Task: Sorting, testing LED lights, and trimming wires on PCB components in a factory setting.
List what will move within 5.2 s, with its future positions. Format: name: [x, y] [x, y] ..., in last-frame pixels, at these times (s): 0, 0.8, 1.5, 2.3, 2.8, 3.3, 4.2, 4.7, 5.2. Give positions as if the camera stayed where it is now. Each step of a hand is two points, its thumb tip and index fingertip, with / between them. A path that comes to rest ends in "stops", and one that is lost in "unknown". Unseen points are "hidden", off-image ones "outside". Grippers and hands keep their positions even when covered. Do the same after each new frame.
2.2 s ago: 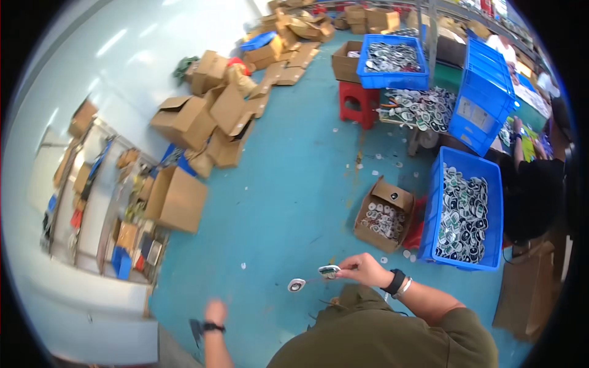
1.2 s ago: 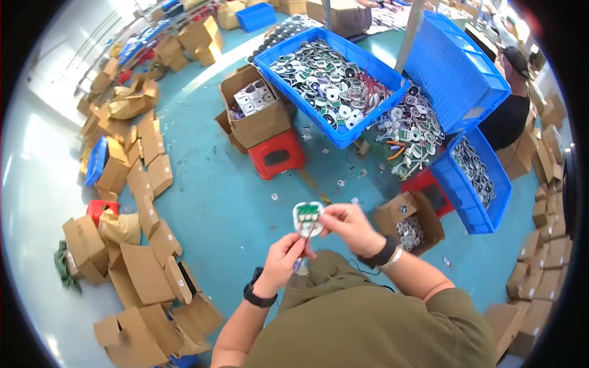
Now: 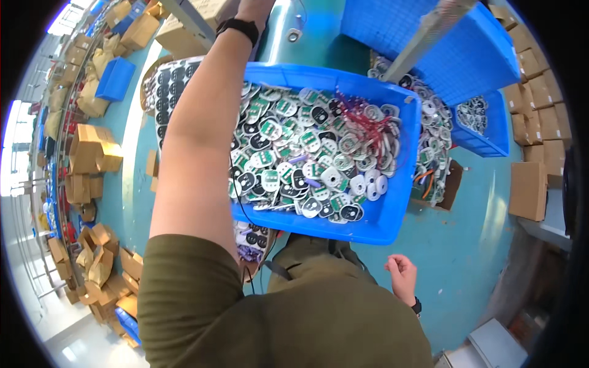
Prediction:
white PCB assembly with wired LED and battery: hidden [277, 128] [281, 196] [278, 247] [261, 226] [286, 32] [325, 32] stops
left hand: [274, 3]/[274, 5] [277, 134]/[271, 131] [269, 206]/[264, 175] [238, 240]/[237, 211] [242, 223]/[251, 190] [270, 17]/[295, 24] [272, 14]/[276, 18] [274, 133]/[264, 122] [253, 125]/[254, 126]
right hand: [391, 260]/[389, 259] [371, 241]/[370, 239] [363, 219]/[356, 210] [442, 236]/[416, 231] [426, 216]/[402, 208] [392, 152]/[370, 150] [392, 188]/[384, 187] [366, 219]/[363, 216] [335, 190]/[335, 187]

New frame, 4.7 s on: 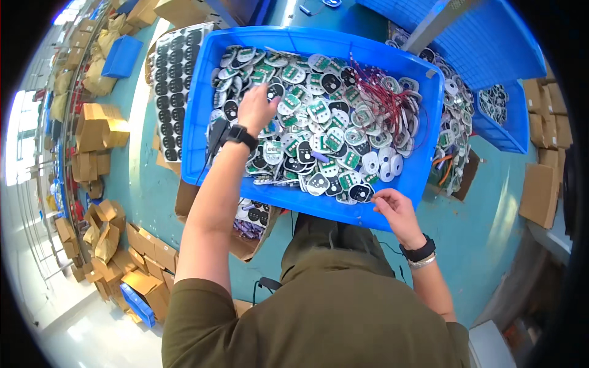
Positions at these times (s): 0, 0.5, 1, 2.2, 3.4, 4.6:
white housing with green PCB and battery: hidden hidden [315, 115] [301, 118] [439, 234] [456, 283]
left hand: [275, 101]/[264, 89] [251, 91]/[253, 93] [316, 115]/[310, 102] [291, 118]/[299, 117] [428, 246]/[438, 214] [438, 298]/[455, 274]
right hand: [376, 201]/[373, 197] [342, 166]/[343, 162] [332, 131]/[338, 126] [380, 145]/[380, 142] [461, 248]/[471, 250] [476, 291]/[478, 294]

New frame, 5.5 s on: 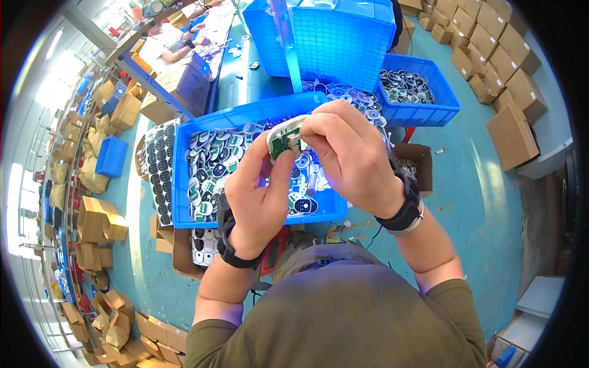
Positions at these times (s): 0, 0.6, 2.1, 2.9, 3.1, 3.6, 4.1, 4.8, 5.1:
white housing with green PCB and battery: [288, 138] [284, 145] [187, 165] [237, 185] [255, 179] [252, 163] [253, 169] [250, 184] [250, 177]
round white LED module with wires: hidden hidden [338, 170] [334, 184] [347, 188] [290, 167] [304, 145] [296, 153] [294, 145]
orange-handled cutting pliers: [368, 156] [368, 156] [368, 156] [368, 156] [368, 156] [370, 148] [368, 153] [371, 159] [400, 161]
left hand: [288, 155]/[279, 130] [283, 158]/[268, 127] [175, 174]/[170, 154] [224, 177]/[230, 162] [253, 178]/[249, 161] [253, 161]/[245, 150] [254, 170]/[246, 158] [249, 186]/[241, 172] [248, 178]/[240, 167]
right hand: [313, 134]/[314, 130] [308, 139]/[309, 133] [341, 188]/[345, 143] [337, 196]/[337, 172] [349, 195]/[349, 178] [366, 156]/[372, 159] [367, 156]/[368, 162] [376, 149]/[370, 155] [405, 154]/[398, 158]

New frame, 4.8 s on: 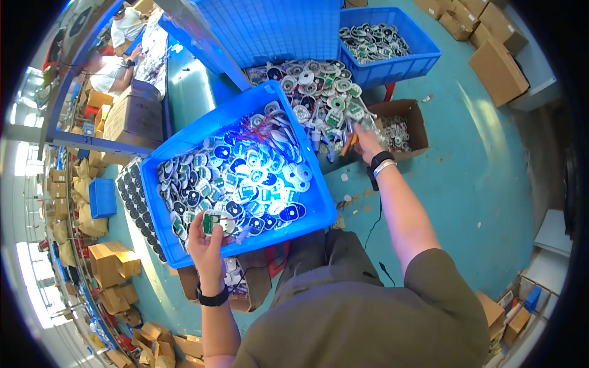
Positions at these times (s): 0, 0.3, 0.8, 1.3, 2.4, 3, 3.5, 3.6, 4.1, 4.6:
white housing with green PCB and battery: [217, 223] [214, 216] [251, 202] [273, 211] [289, 219] [295, 223] [284, 217] [283, 216] [244, 191] [213, 205]
round white LED module with wires: [258, 169] [252, 162] [314, 204] [293, 241] hidden [310, 251] [336, 213] [336, 208] [359, 211] [425, 101]
orange-handled cutting pliers: [352, 139] [386, 138] [290, 245] [302, 248] [325, 247] [333, 259] [322, 249] [319, 242] [393, 198] [430, 103]
left hand: [217, 227]/[204, 212] [212, 220]/[201, 207] [249, 208]/[240, 191] [273, 221]/[263, 196] [290, 230]/[281, 208] [295, 233]/[290, 210] [286, 228]/[272, 210] [285, 228]/[269, 207] [238, 205]/[222, 185] [208, 213]/[198, 199]
right hand: [355, 125]/[351, 133] [391, 127]/[384, 133] [302, 230]/[297, 247] [310, 234]/[306, 256] [326, 244]/[335, 259] [331, 244]/[335, 266] [320, 246]/[326, 263] [322, 243]/[331, 254] [405, 190]/[390, 213] [429, 88]/[431, 102]

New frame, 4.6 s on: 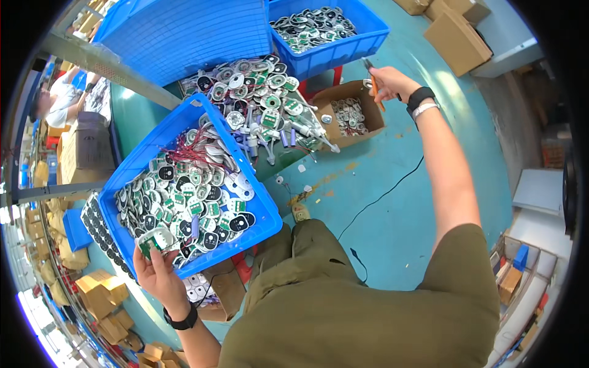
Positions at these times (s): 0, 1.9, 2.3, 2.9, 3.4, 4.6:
white housing with green PCB and battery: [155, 241] [147, 263] [158, 273] [187, 306] [143, 292] [188, 307]
round white LED module with wires: hidden [210, 213] hidden hidden hidden [256, 339]
orange-handled cutting pliers: [375, 85] [272, 122] stops
left hand: [152, 251]/[142, 238] [144, 268]/[140, 259] [151, 276]/[151, 259] [180, 310]/[183, 291] [138, 299]/[132, 284] [193, 315]/[169, 298]
right hand: [370, 69]/[375, 84] [199, 203]/[203, 202] [196, 270]/[195, 265] [144, 275]/[137, 270] [152, 311]/[146, 307] [205, 309]/[200, 314]

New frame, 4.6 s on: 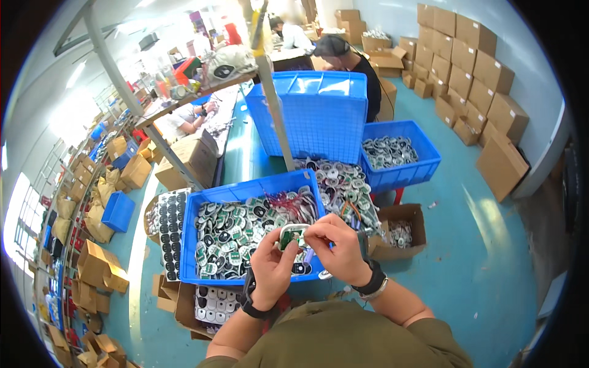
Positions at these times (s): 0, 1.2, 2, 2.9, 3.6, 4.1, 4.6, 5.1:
white housing with green PCB and battery: [294, 236] [290, 238] [298, 241] [282, 250] [267, 236] [205, 236] [186, 254] [187, 230]
round white LED module with wires: [325, 274] hidden hidden hidden [297, 256] [301, 244] [292, 232] [272, 222]
left hand: [293, 244]/[286, 227] [291, 246]/[282, 229] [299, 250]/[289, 230] [283, 258]/[274, 239] [261, 236]/[260, 222] [192, 237]/[193, 223] [175, 256]/[178, 248] [175, 231]/[181, 224]
right hand: [309, 237]/[308, 233] [311, 235]/[308, 230] [315, 236]/[314, 230] [299, 249]/[293, 241] [316, 217]/[310, 211] [303, 240]/[294, 231] [297, 244]/[292, 216] [279, 231]/[272, 218]

